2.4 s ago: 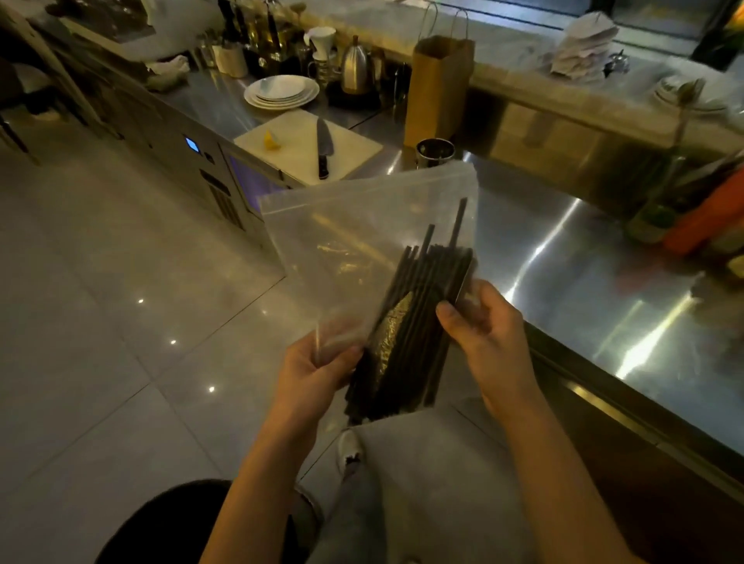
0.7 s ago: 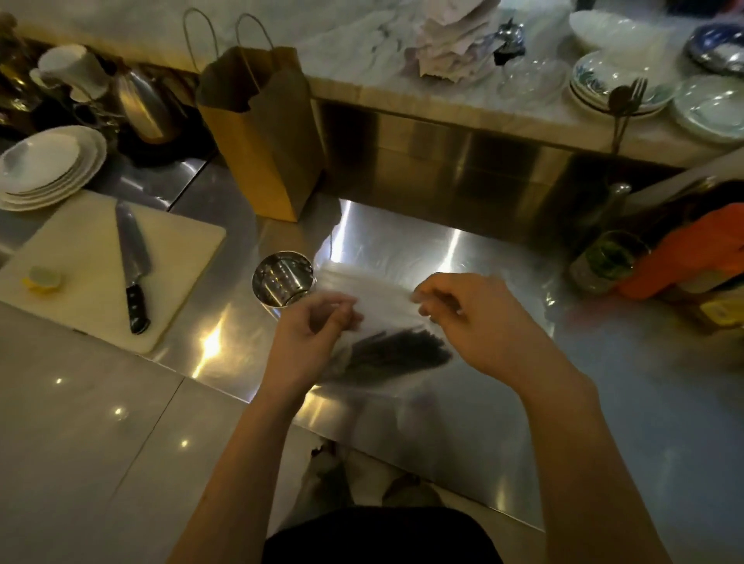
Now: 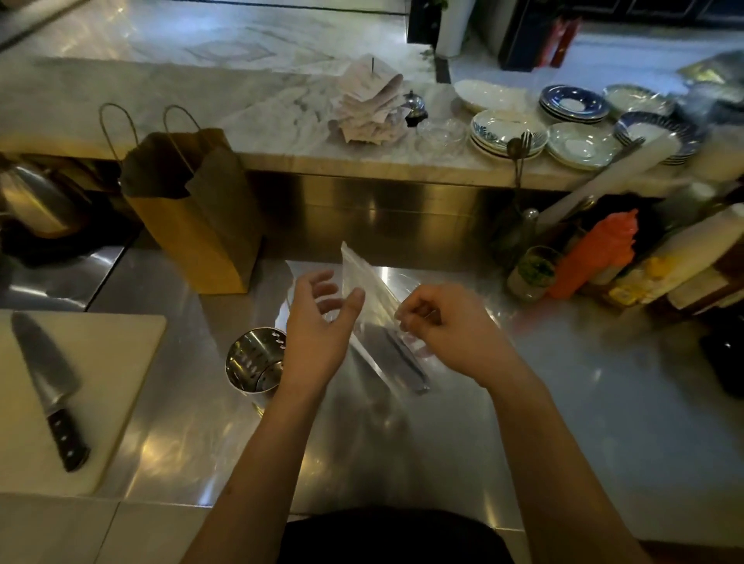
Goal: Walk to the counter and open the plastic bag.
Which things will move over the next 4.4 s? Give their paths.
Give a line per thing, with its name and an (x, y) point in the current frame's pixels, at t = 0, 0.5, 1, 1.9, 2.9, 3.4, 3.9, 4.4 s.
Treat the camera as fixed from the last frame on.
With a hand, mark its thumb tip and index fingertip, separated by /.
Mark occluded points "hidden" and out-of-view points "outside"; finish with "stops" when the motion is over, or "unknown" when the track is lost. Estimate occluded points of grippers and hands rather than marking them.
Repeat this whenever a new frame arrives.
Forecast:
clear plastic bag of black straws: (384, 331) (361, 363) (358, 368) (357, 377) (365, 379) (372, 376) (360, 392) (367, 386)
left hand: (360, 288)/(341, 274) (351, 311)/(349, 311) (346, 321)/(346, 322) (340, 335)/(341, 323) (358, 337)/(362, 327) (359, 340)/(363, 332) (348, 312)/(369, 339) (349, 307)/(375, 323)
right hand: (402, 318)/(395, 319) (372, 342)/(369, 340) (359, 349)/(357, 345) (353, 354)/(355, 356) (357, 317)/(360, 322) (370, 318)/(363, 327) (361, 318)/(352, 340) (356, 280)/(347, 325)

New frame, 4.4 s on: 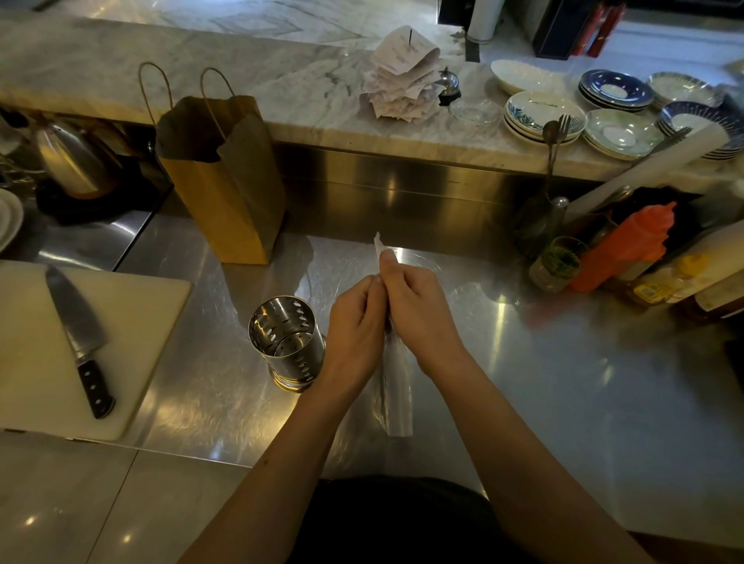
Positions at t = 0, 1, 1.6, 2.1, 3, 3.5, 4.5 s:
clear plastic bag of black straws: (391, 355) (390, 334) (390, 333) (390, 330) (380, 328) (401, 322) (375, 309)
left hand: (378, 277)/(401, 295) (372, 266)/(392, 291) (367, 269)/(383, 298) (366, 269)/(376, 303) (344, 280)/(354, 313) (404, 294)/(401, 335) (364, 286)/(369, 323)
right hand: (387, 250)/(375, 293) (408, 242)/(388, 284) (412, 246)/(386, 281) (415, 250)/(399, 288) (417, 256)/(414, 296) (423, 250)/(408, 285) (388, 285)/(391, 318)

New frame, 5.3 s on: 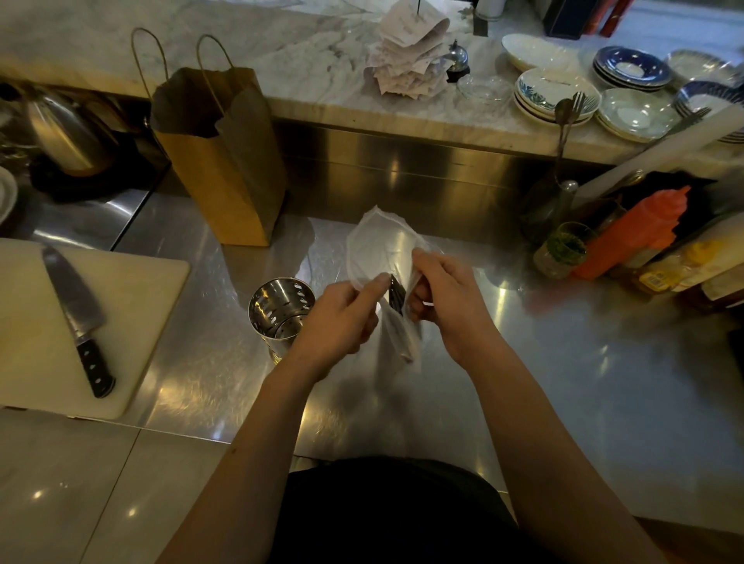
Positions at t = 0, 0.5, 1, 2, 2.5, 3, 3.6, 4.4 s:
clear plastic bag of black straws: (389, 285) (379, 279) (372, 293) (377, 296) (387, 313) (399, 331) (396, 322) (415, 272)
left hand: (387, 274)/(377, 312) (369, 287)/(373, 318) (345, 290)/(346, 311) (330, 300)/(323, 274) (364, 323)/(360, 296) (324, 308)/(340, 284) (348, 280)/(349, 283) (410, 362)/(340, 280)
right hand: (415, 251)/(415, 282) (390, 274)/(396, 305) (405, 281)/(408, 307) (441, 293)/(438, 320) (425, 305)/(432, 297) (468, 283)/(466, 279) (449, 274)/(442, 302) (462, 258)/(453, 253)

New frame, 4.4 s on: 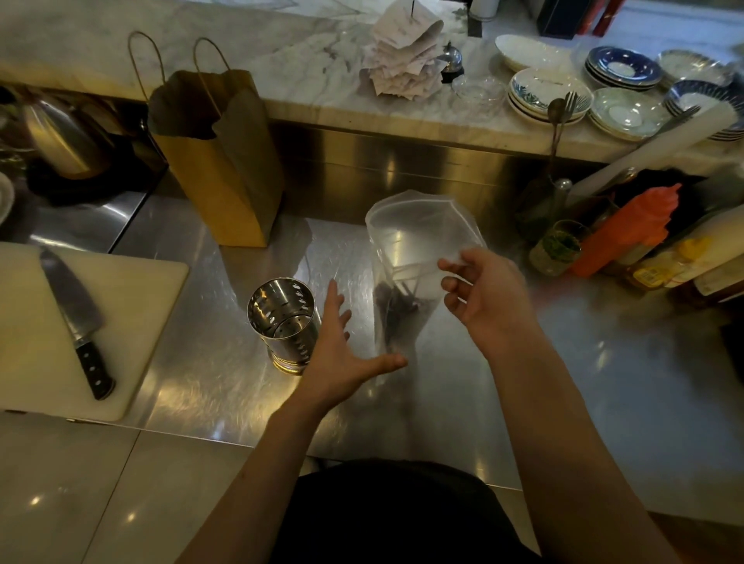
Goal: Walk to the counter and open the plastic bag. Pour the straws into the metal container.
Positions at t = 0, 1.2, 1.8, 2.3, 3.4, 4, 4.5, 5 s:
clear plastic bag of black straws: (413, 270) (395, 243) (411, 269) (404, 296) (372, 310) (410, 314) (424, 313) (413, 323)
left hand: (408, 359)/(338, 279) (378, 298)/(381, 285) (430, 339)/(409, 286) (401, 349)/(377, 324) (377, 331)/(387, 317) (393, 334)/(412, 322) (427, 335)/(432, 322) (408, 338)/(408, 329)
right hand: (459, 255)/(449, 251) (382, 278)/(389, 267) (428, 275)/(406, 275) (444, 284)/(428, 288) (415, 293)/(410, 290) (449, 308)/(445, 301) (473, 305)/(466, 305) (510, 322)/(497, 304)

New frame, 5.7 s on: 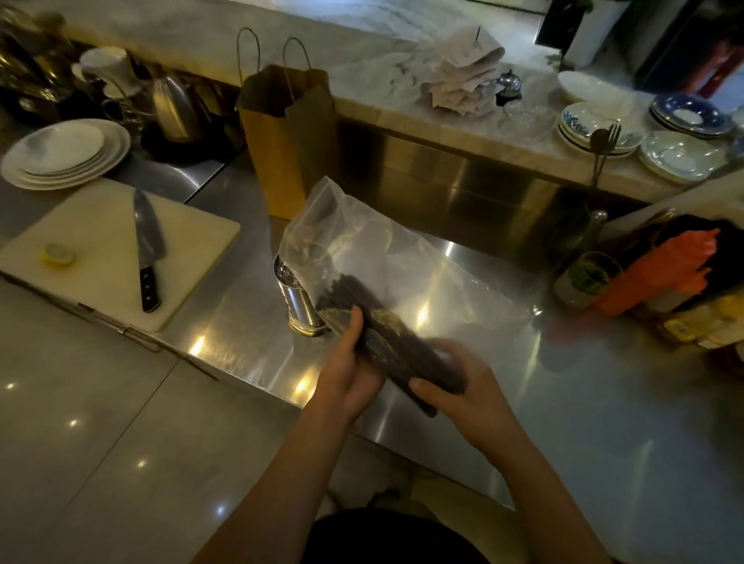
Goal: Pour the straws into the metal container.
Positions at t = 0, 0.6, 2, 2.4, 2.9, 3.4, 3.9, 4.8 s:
clear plastic bag of black straws: (389, 302) (374, 315) (393, 255) (376, 248) (367, 238) (354, 232) (355, 231) (347, 229)
left hand: (366, 307)/(389, 304) (301, 303)/(317, 299) (340, 274)/(358, 268) (332, 270)/(352, 260) (329, 267)/(348, 259) (321, 266)/(342, 256) (321, 267)/(342, 256) (311, 268)/(335, 256)
right hand: (415, 386)/(422, 345) (402, 402)/(404, 367) (447, 300)/(447, 267) (429, 289)/(429, 262) (422, 274)/(416, 247) (411, 263)/(406, 238) (411, 263)/(406, 239) (403, 259)/(399, 232)

